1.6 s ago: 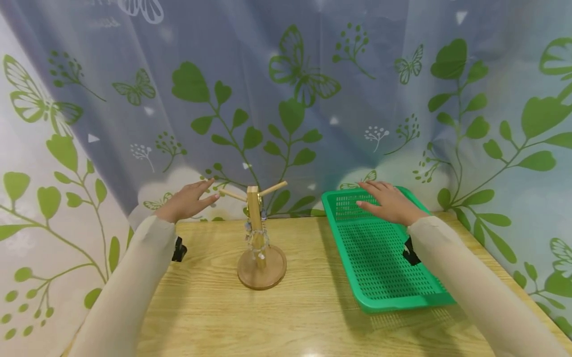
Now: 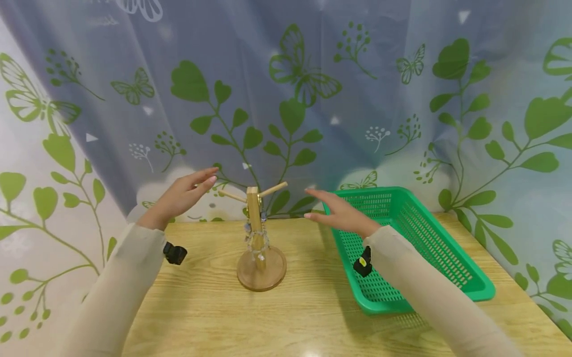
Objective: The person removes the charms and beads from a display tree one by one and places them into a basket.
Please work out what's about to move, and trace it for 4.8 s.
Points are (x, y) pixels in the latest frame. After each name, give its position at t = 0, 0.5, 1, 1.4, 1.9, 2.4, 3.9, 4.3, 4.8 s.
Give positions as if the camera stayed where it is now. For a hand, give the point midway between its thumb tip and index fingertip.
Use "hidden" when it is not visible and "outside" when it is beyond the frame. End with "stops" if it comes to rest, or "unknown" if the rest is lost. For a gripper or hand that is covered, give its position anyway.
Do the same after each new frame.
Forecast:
blue charm with gold key ring: (263, 213) (263, 213) (263, 213) (263, 213) (263, 213) (263, 213) (266, 210) (269, 206) (274, 202)
left hand: (222, 174) (229, 180) (232, 186) (238, 191) (239, 191) stops
right hand: (303, 200) (291, 206) (281, 209) (275, 213) (268, 216) (265, 216) (269, 212) (273, 208) (279, 204)

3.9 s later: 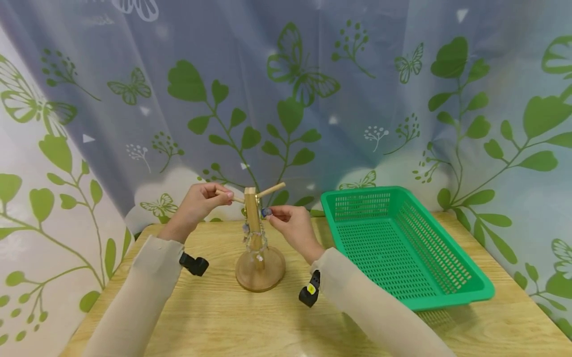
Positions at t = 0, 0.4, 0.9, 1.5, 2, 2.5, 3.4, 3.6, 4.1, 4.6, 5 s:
blue charm with gold key ring: (265, 210) (267, 206) (273, 202) (278, 197) (284, 192) (287, 188) (294, 183) (296, 183) (307, 185) (321, 190) (333, 192)
right hand: (268, 212) (271, 208) (277, 205) (285, 199) (290, 194) (292, 191) (297, 185) (300, 185) (310, 187) (324, 191) (335, 192)

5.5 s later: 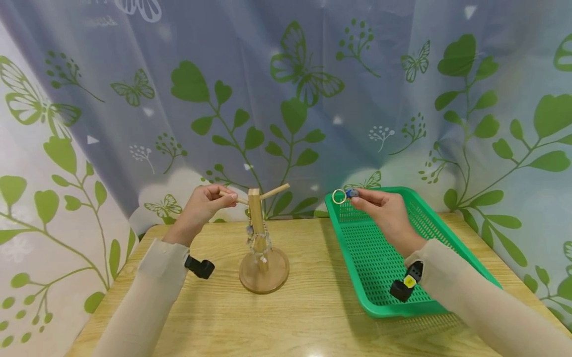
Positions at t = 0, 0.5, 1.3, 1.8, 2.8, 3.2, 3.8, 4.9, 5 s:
blue charm with gold key ring: (346, 194) (360, 195) (373, 199) (374, 201) (367, 215) (368, 224) (367, 235) (356, 258) (356, 258)
right hand: (348, 194) (362, 195) (374, 199) (375, 201) (369, 214) (369, 223) (368, 233) (358, 226) (356, 223)

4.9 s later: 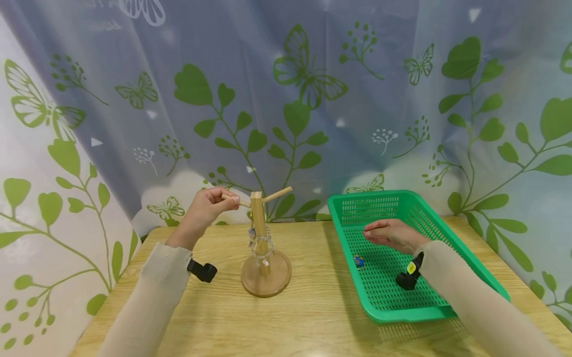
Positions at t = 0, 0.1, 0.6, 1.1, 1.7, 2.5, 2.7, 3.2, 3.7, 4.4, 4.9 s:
right hand: (361, 229) (359, 226) (344, 218) (326, 216) (306, 221) (286, 227) (283, 230) (279, 235) (278, 237) (275, 243) (270, 244)

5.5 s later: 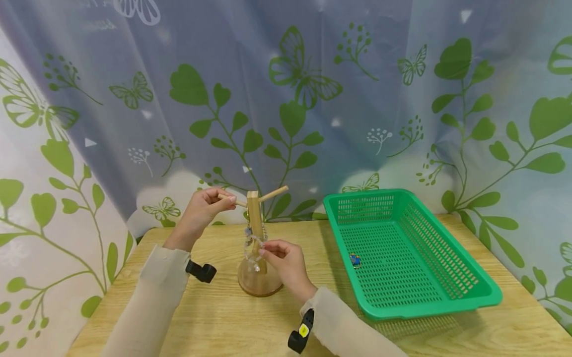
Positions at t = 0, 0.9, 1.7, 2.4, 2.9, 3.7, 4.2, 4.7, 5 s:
clear bead bracelet: (253, 251) (252, 251) (255, 250) (282, 242) (305, 233) (331, 227) (350, 224) (366, 218) (372, 216)
right hand: (262, 245) (261, 243) (266, 244) (295, 236) (315, 229) (337, 224) (353, 220) (368, 213) (374, 211)

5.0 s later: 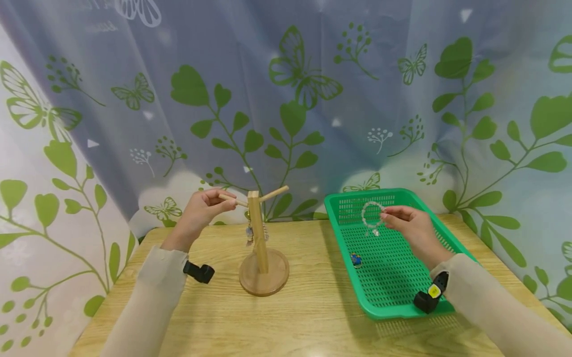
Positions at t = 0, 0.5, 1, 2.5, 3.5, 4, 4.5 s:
clear bead bracelet: (373, 215) (378, 216) (376, 219) (358, 239) (362, 247) (364, 259) (364, 259)
right hand: (375, 211) (380, 210) (377, 214) (360, 228) (360, 233) (361, 233) (361, 222)

